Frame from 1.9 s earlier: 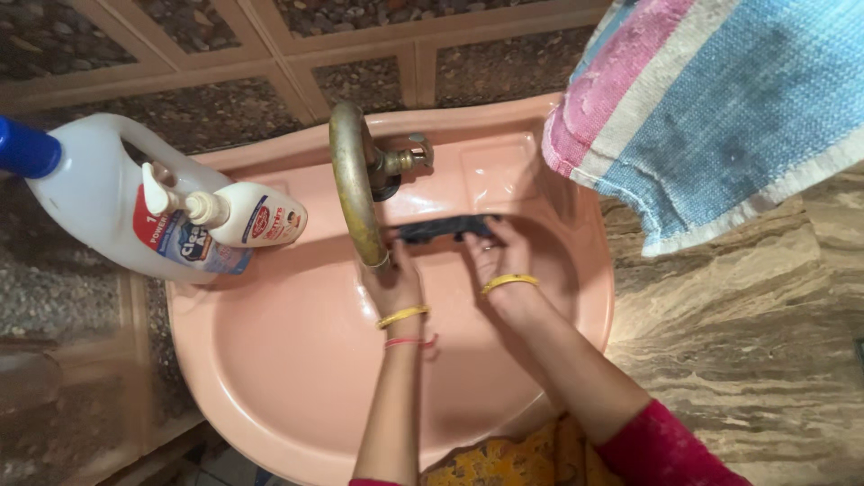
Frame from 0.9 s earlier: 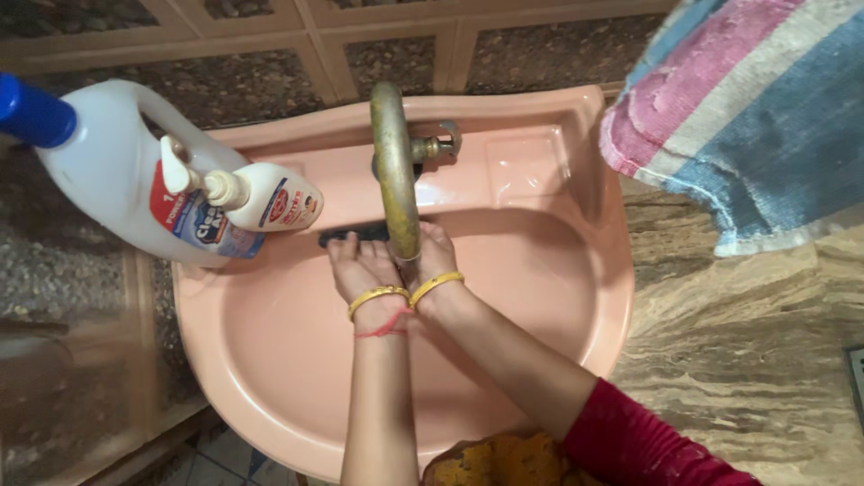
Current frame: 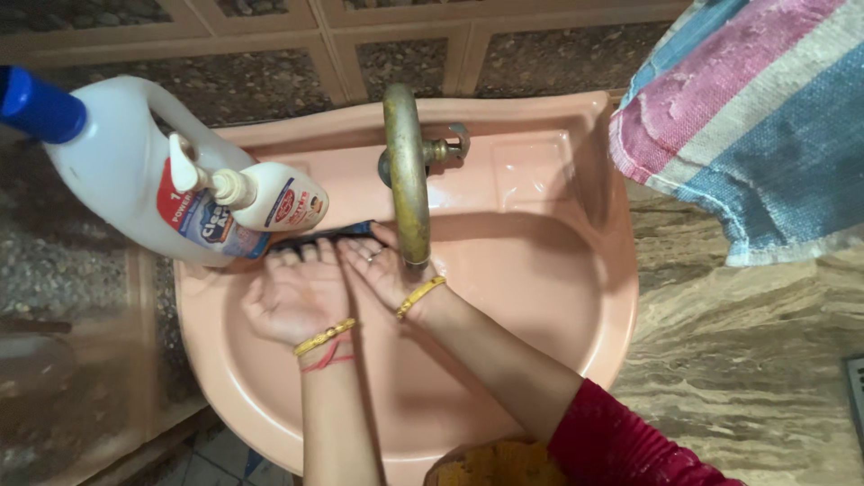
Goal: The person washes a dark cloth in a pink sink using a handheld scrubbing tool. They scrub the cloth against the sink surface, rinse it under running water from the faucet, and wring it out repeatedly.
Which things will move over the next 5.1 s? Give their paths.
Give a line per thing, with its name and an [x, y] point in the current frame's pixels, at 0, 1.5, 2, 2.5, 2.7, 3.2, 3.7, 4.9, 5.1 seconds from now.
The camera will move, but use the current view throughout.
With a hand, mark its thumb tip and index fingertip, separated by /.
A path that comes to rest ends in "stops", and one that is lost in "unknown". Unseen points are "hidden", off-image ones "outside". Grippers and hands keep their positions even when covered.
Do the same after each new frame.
small dark cloth: [324, 236] [407, 318] [422, 277] [431, 263] [433, 275] [404, 274] [426, 285] [412, 285] [425, 299]
metal tap handle: [458, 146] [458, 146] [460, 147] [466, 163] stops
left hand: [256, 278]/[279, 255] [395, 290]/[399, 288] [396, 264]/[408, 256] [411, 255]/[415, 245] [422, 250]/[422, 242] [409, 274]/[396, 252] [416, 266]/[417, 285] [389, 293]/[396, 281] [408, 290]/[410, 291]
right hand: [379, 231]/[359, 226] [403, 309]/[402, 305] [434, 188]/[476, 114] [461, 214]/[480, 186] [448, 252]/[461, 238] [422, 279]/[403, 271] [454, 245]/[447, 268] [437, 266]/[442, 258] [424, 276]/[419, 272]

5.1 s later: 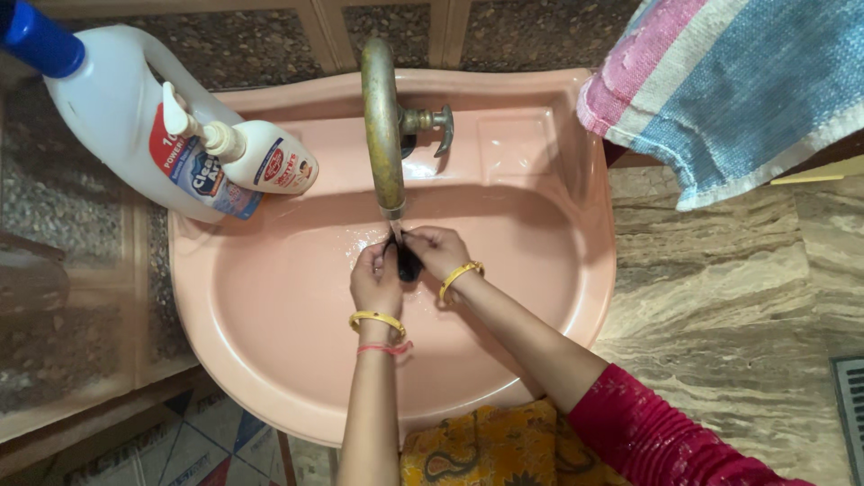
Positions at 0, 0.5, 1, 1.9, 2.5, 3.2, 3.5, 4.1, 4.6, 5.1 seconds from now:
small dark cloth: [406, 261] [404, 246] [409, 254] [397, 259] [384, 249] [403, 245] [409, 229] [419, 233] [391, 241] [422, 239]
left hand: [389, 249]/[392, 251] [398, 239]/[392, 230] [394, 245]/[397, 232] [394, 254]/[395, 252] [388, 241]/[385, 242] [384, 235]/[388, 234] [397, 222]/[391, 224] [404, 219]/[405, 212] [367, 221]/[384, 215] [407, 201]/[419, 225]
right hand: [407, 239]/[403, 237] [410, 232]/[405, 225] [413, 252]/[424, 239] [403, 244]/[400, 245] [404, 244]/[398, 235] [412, 228]/[410, 216] [407, 226]/[404, 212] [422, 204]/[407, 217] [399, 237]/[393, 226] [440, 167]/[449, 122]

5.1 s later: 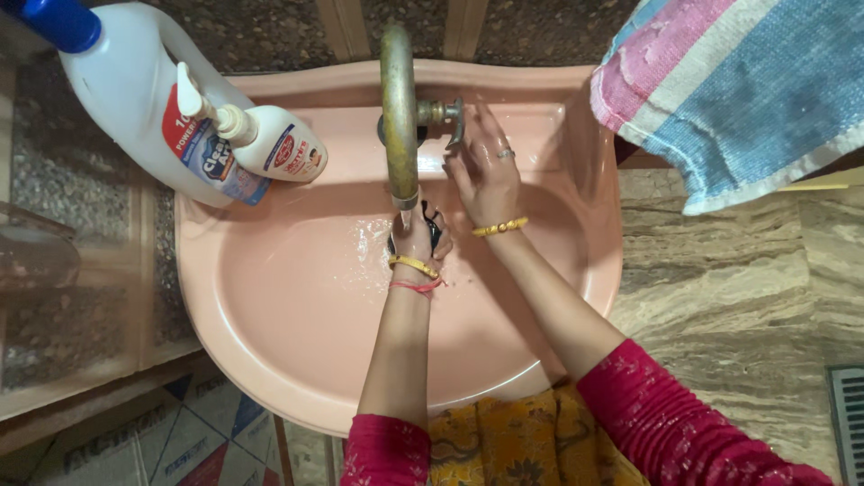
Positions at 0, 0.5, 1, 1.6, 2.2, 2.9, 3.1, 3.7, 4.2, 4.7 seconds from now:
small dark cloth: [429, 229] [417, 236] [422, 243] [418, 248] [415, 253] [412, 250] [412, 252] [430, 244] [421, 216] [418, 214]
left hand: [416, 191]/[427, 215] [385, 206]/[411, 206] [403, 205]/[411, 220] [403, 215]/[427, 236] [420, 229]/[439, 255] [388, 258]/[391, 258] [380, 254]/[392, 256] [398, 244]/[404, 233] [394, 213]/[405, 209] [397, 222]/[407, 210]
right hand: [452, 157]/[465, 110] [460, 145]/[455, 103] [455, 108]/[468, 94] [422, 224]/[398, 251] [423, 239]/[410, 247] [431, 237]/[431, 236] [428, 239]/[425, 238] [452, 223]/[449, 202] [453, 124]/[453, 122] [410, 219]/[415, 209]

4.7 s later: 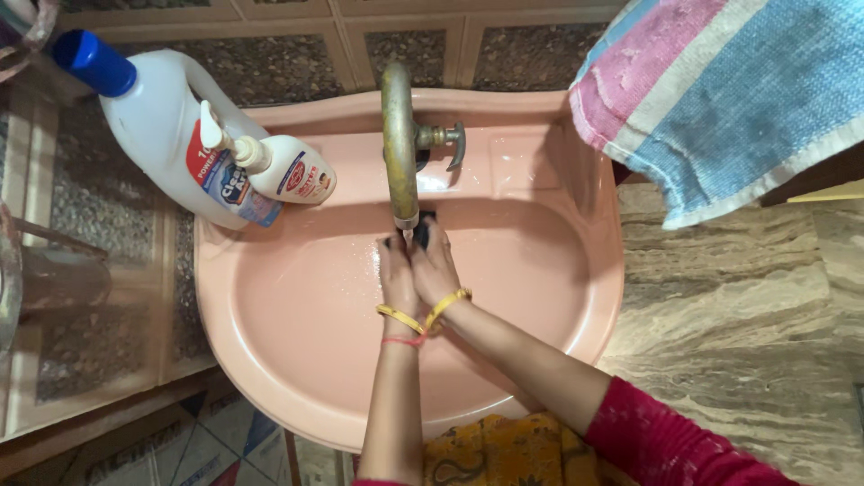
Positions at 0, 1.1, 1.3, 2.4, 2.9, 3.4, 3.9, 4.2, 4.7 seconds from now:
small dark cloth: [421, 232] [421, 242] [410, 247] [426, 251] [407, 253] [396, 241] [410, 244] [418, 245] [417, 243]
left hand: [400, 241]/[411, 228] [412, 248]/[412, 246] [407, 240]/[412, 239] [418, 243]/[412, 242] [408, 240]/[403, 236] [394, 232]/[392, 229] [414, 243]/[402, 239] [389, 230]/[394, 236] [427, 234]/[419, 236]
right hand: [414, 237]/[419, 227] [410, 239]/[398, 235] [398, 252]/[390, 249] [432, 237]/[427, 238] [419, 245]/[404, 245] [414, 241]/[399, 240] [419, 236]/[403, 232] [440, 236]/[425, 236] [424, 233]/[406, 243]

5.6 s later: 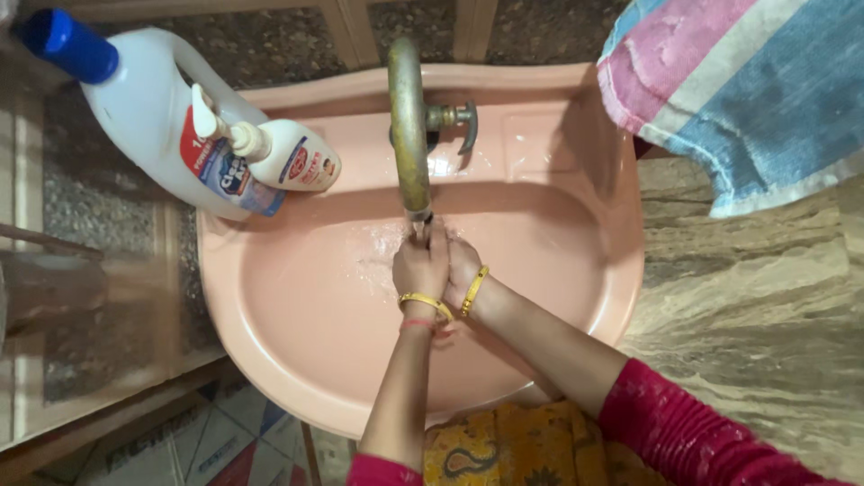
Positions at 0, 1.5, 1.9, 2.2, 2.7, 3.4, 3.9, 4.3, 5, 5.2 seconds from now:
small dark cloth: [424, 227] [406, 233] [403, 243] [417, 233] [423, 234] [423, 228] [420, 231] [405, 235] [424, 238] [421, 242]
left hand: [435, 223]/[428, 239] [398, 230]/[386, 220] [377, 218]/[373, 213] [383, 228]/[391, 223] [417, 235]/[407, 215] [432, 231]/[415, 214] [388, 231]/[408, 218] [379, 224]/[399, 227] [394, 211]/[409, 209] [400, 226]/[418, 218]
right hand: [423, 240]/[412, 232] [416, 244]/[400, 237] [422, 239]/[406, 229] [442, 223]/[426, 212] [418, 231]/[404, 223] [418, 224]/[401, 219] [442, 226]/[423, 226] [456, 213]/[446, 218] [429, 207]/[416, 216] [437, 202]/[441, 175]

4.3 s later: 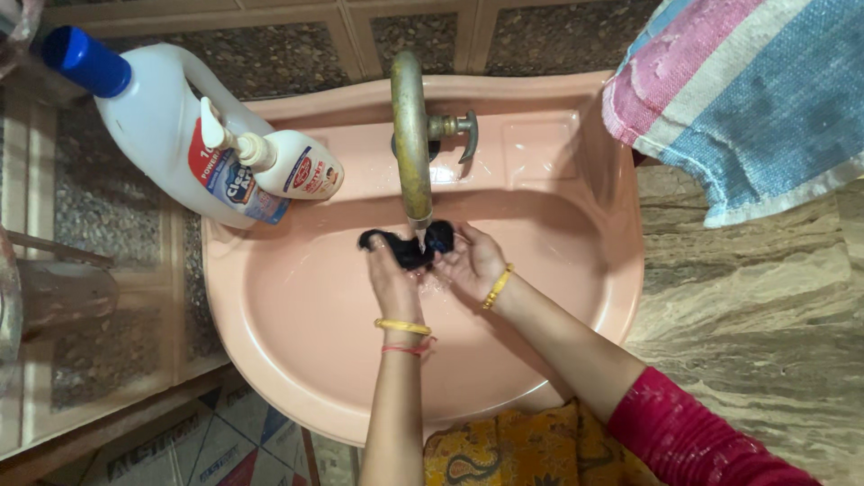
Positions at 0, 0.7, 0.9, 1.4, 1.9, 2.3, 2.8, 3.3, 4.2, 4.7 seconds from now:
small dark cloth: [409, 247] [428, 250] [425, 254] [421, 256] [420, 254] [423, 261] [427, 269] [430, 277] [517, 264] [589, 264]
left hand: [384, 236]/[404, 239] [398, 224]/[413, 222] [404, 239]/[422, 230] [411, 245]/[421, 215] [402, 213]/[408, 232] [404, 225]/[413, 248] [422, 246]/[443, 275] [430, 279]/[420, 262] [498, 274]/[494, 273] [567, 252]/[560, 249]
right hand: [459, 225]/[449, 230] [432, 219]/[419, 228] [441, 215]/[444, 189] [471, 163]/[472, 121] [462, 114]/[471, 116] [474, 204]/[475, 209] [442, 262]/[418, 274] [441, 265]/[433, 271] [522, 263]/[527, 255] [630, 251]/[618, 243]

